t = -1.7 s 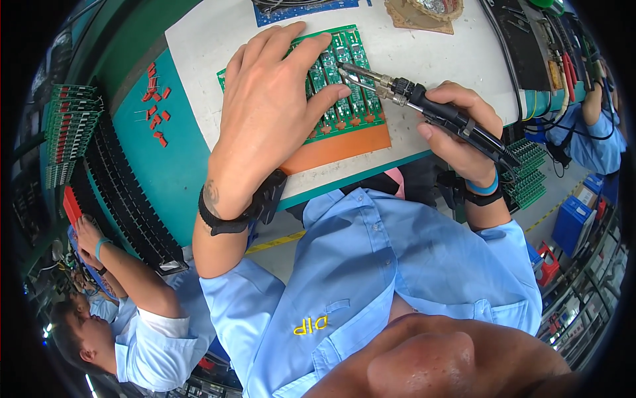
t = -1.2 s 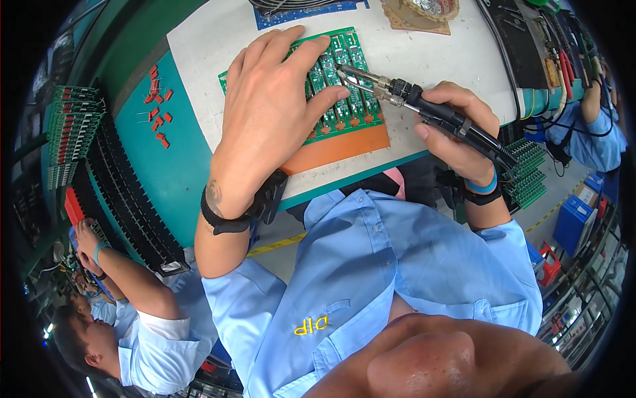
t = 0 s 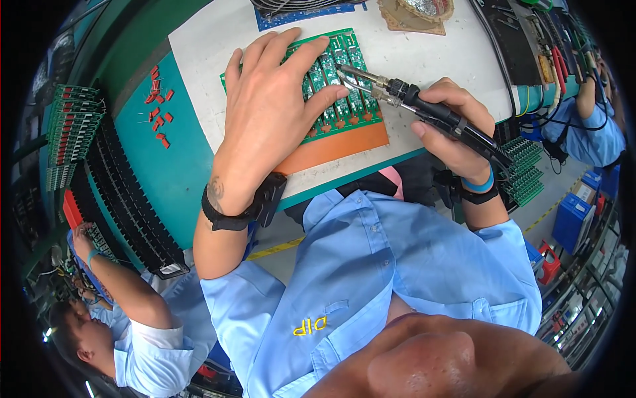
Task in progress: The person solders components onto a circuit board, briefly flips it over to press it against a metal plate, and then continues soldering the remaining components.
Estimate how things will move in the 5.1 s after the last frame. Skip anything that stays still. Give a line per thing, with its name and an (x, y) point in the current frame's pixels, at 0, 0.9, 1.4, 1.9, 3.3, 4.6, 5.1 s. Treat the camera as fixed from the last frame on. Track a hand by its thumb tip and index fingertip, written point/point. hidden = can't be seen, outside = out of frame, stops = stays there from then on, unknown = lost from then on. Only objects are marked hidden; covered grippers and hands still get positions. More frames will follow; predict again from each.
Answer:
black soldering iron with solder feeder: (424, 108) (445, 112) (433, 110) (467, 63) (414, 111) (439, 96) (428, 106)
left hand: (334, 92)/(322, 45) (336, 88)/(325, 40) (337, 88)/(328, 45) (334, 84)/(325, 41) (317, 94)/(307, 51) (318, 90)/(306, 46) (316, 89)/(304, 44)
right hand: (414, 128)/(421, 95) (434, 129)/(449, 96) (423, 128)/(430, 97) (440, 82)/(460, 52) (404, 132)/(408, 96) (424, 127)/(437, 90) (420, 134)/(432, 94)

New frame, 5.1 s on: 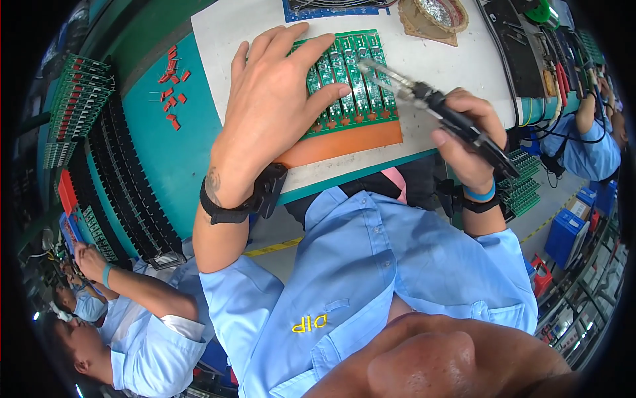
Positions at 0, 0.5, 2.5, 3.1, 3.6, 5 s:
black soldering iron with solder feeder: (441, 110) (420, 110) (412, 110) (407, 110) (401, 110) (393, 111)
left hand: (335, 86)/(328, 40) (328, 90)/(320, 44) (319, 93)/(307, 47) (306, 91)/(294, 46) (304, 90)/(291, 48) unknown
right hand: (432, 136)/(446, 100) (411, 128)/(414, 95) (404, 130)/(408, 98) (398, 131)/(404, 97) (393, 130)/(396, 95) (389, 130)/(389, 97)

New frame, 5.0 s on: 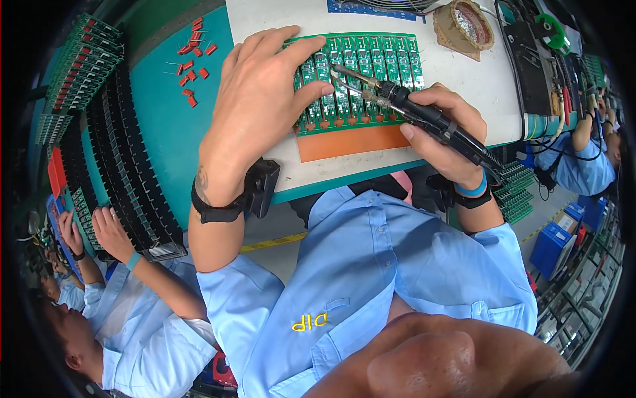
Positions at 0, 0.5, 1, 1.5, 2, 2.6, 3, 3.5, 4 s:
black soldering iron with solder feeder: (413, 110) (505, 85) (442, 115) (448, 129) (434, 114) (437, 118) (413, 114) (411, 110) (408, 111)
right hand: (406, 129)/(411, 97) (471, 94)/(508, 71) (406, 149)/(442, 99) (427, 150)/(449, 110) (419, 130)/(428, 96) (420, 140)/(433, 103) (396, 132)/(402, 95) (395, 131)/(400, 92) (392, 130)/(397, 91)

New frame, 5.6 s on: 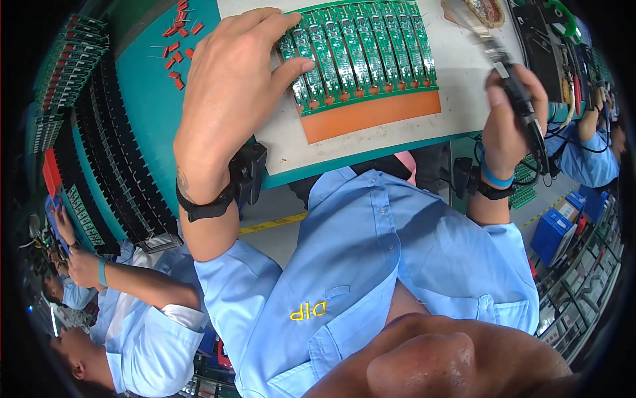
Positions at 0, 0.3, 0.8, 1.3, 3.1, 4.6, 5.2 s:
black soldering iron with solder feeder: (510, 82) (479, 84) (413, 87) (415, 86) (414, 92) (434, 98) (468, 90)
right hand: (478, 86)/(505, 60) (461, 99)/(488, 69) (397, 104)/(403, 65) (400, 106)/(406, 67) (409, 115)/(413, 75) (425, 127)/(437, 86) (454, 109)/(481, 75)

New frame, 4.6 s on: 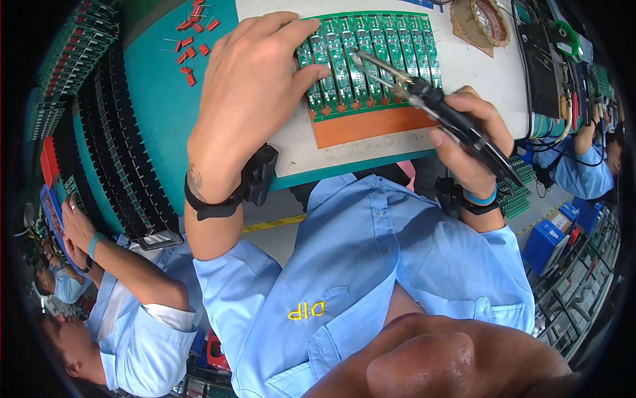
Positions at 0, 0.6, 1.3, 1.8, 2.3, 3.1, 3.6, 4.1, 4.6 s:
black soldering iron with solder feeder: (439, 108) (471, 102) (406, 101) (406, 101) (409, 99) (503, 87) (483, 81) (486, 99) (476, 132)
green circuit board panel: (368, 64) (366, 63) (369, 62) (369, 62) (370, 62) (357, 57) (329, 48) (351, 48) (331, 56)
orange backing plate: (378, 125) (377, 122) (375, 126) (376, 126) (377, 125) (367, 114) (305, 116) (341, 115) (338, 129)
right hand: (429, 135)/(443, 97) (457, 120)/(484, 89) (394, 121)/(402, 86) (394, 121)/(400, 85) (396, 120)/(404, 83) (485, 83)/(505, 66) (462, 78)/(484, 58) (471, 106)/(485, 83) (459, 143)/(474, 118)

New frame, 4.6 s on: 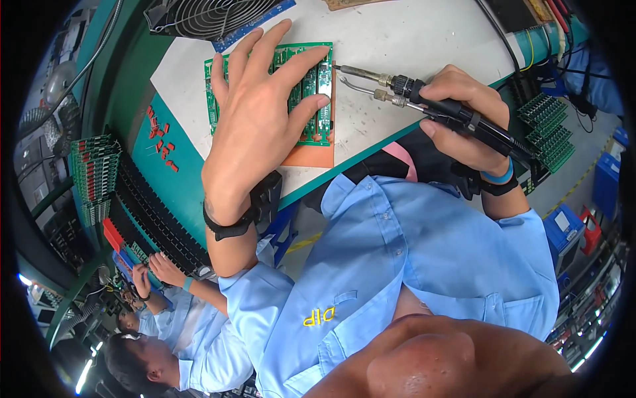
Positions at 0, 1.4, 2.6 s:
black soldering iron with solder feeder: (435, 103) (442, 94) (422, 136)
orange backing plate: (303, 156) (303, 155) (217, 108)
left hand: (311, 98)/(320, 54) (311, 97)/(310, 44) (281, 159)/(281, 138)
right hand: (424, 124)/(419, 89) (432, 116)/(429, 76) (423, 160)/(414, 119)

